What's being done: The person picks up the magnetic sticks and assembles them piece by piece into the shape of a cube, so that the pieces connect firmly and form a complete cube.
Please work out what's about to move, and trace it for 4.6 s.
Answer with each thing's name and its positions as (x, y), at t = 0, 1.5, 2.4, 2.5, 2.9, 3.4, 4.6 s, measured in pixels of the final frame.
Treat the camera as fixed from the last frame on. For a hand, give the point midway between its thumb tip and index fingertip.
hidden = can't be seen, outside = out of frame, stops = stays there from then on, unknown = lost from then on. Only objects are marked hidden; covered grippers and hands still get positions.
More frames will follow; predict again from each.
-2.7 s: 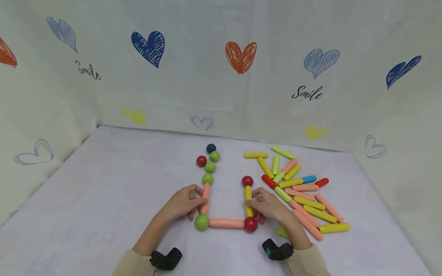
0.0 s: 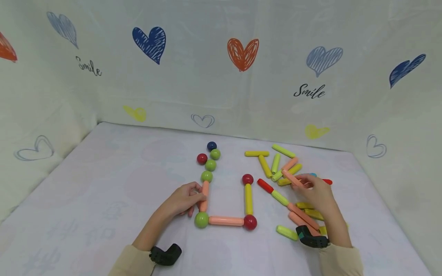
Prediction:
pink magnetic stick: (294, 179) (229, 175) (227, 178) stops
right hand: (294, 185) (232, 179) (231, 181) (230, 180) (230, 179) (254, 177) (266, 192)

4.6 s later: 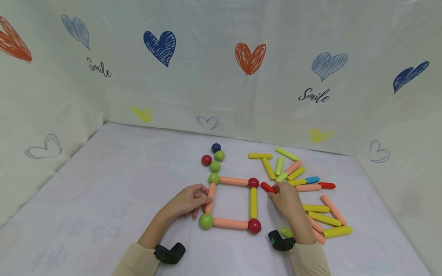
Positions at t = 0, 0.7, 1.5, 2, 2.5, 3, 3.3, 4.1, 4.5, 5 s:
short red magnetic stick: (269, 188) (270, 185) (252, 182) (230, 187) (224, 187) stops
right hand: (270, 194) (271, 192) (253, 190) (230, 195) (223, 193) (223, 190) (220, 190) (232, 187) (261, 178) (287, 182)

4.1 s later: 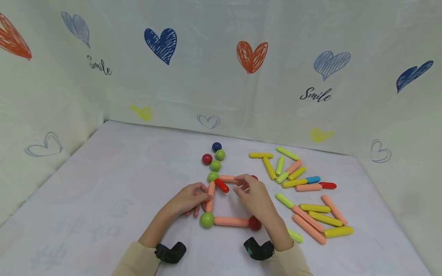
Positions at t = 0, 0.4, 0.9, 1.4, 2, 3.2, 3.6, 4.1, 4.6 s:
yellow magnetic stick: (294, 183) (294, 183) (293, 183) (294, 189) (299, 186) (249, 190) (235, 199) stops
right hand: (232, 186) (262, 177) (288, 181) (287, 192) (291, 187) (242, 189) (227, 199) stops

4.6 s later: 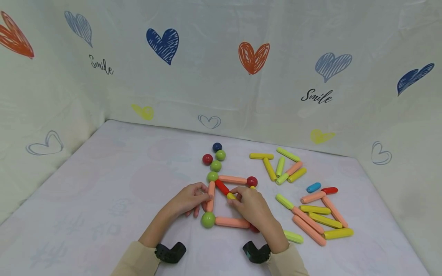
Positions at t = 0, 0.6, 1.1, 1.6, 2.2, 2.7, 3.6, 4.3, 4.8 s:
yellow magnetic stick: (233, 199) (236, 197) (242, 204) stops
yellow magnetic stick: (269, 169) (269, 169) (269, 169) (269, 169) (271, 168) (274, 173) (275, 176) (278, 169) (251, 184)
right hand: (228, 201) (231, 199) (244, 189) (268, 178) (266, 181) (270, 182) (268, 188) (279, 173) (252, 186)

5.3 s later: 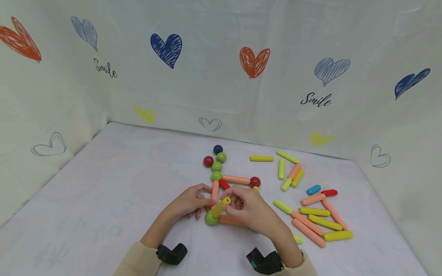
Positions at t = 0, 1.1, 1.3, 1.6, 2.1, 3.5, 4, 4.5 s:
magnetic stick-and-ball frame: (233, 221) (238, 211) (243, 209) (246, 204) (246, 200) stops
pink magnetic stick: (236, 179) (238, 180) (242, 179) (244, 175) (245, 170) stops
short red magnetic stick: (225, 186) (227, 187) (232, 186) (235, 182) (238, 178) stops
yellow magnetic stick: hidden (238, 198) (248, 205) (251, 199) (252, 193) stops
yellow magnetic stick: (220, 207) (217, 205) (218, 207) (226, 198) (228, 188) stops
green magnetic ball: (217, 167) (217, 167) (217, 167) (217, 167) (217, 167) (214, 169) (217, 169) (229, 173)
left hand: (212, 200) (213, 199) (216, 198) (222, 193) (217, 180) (212, 168) (216, 171) (229, 174)
right hand: (221, 206) (210, 212) (212, 215) (219, 208) (221, 199) stops

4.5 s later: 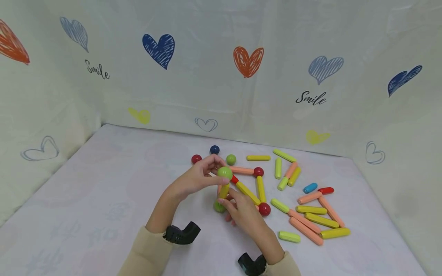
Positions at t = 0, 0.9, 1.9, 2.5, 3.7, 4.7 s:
magnetic stick-and-ball frame: (242, 199) (244, 201) (243, 208) stops
green magnetic ball: (224, 174) (225, 178) (224, 178) (223, 177) (226, 179) (222, 183)
pink magnetic stick: (305, 222) (305, 222) (306, 223) (305, 221) (263, 178) (250, 181)
left hand: (225, 175) (224, 180) (223, 179) (222, 178) (226, 179) (234, 184)
right hand: (215, 202) (225, 208) (287, 210) (287, 214) (275, 176) (261, 191)

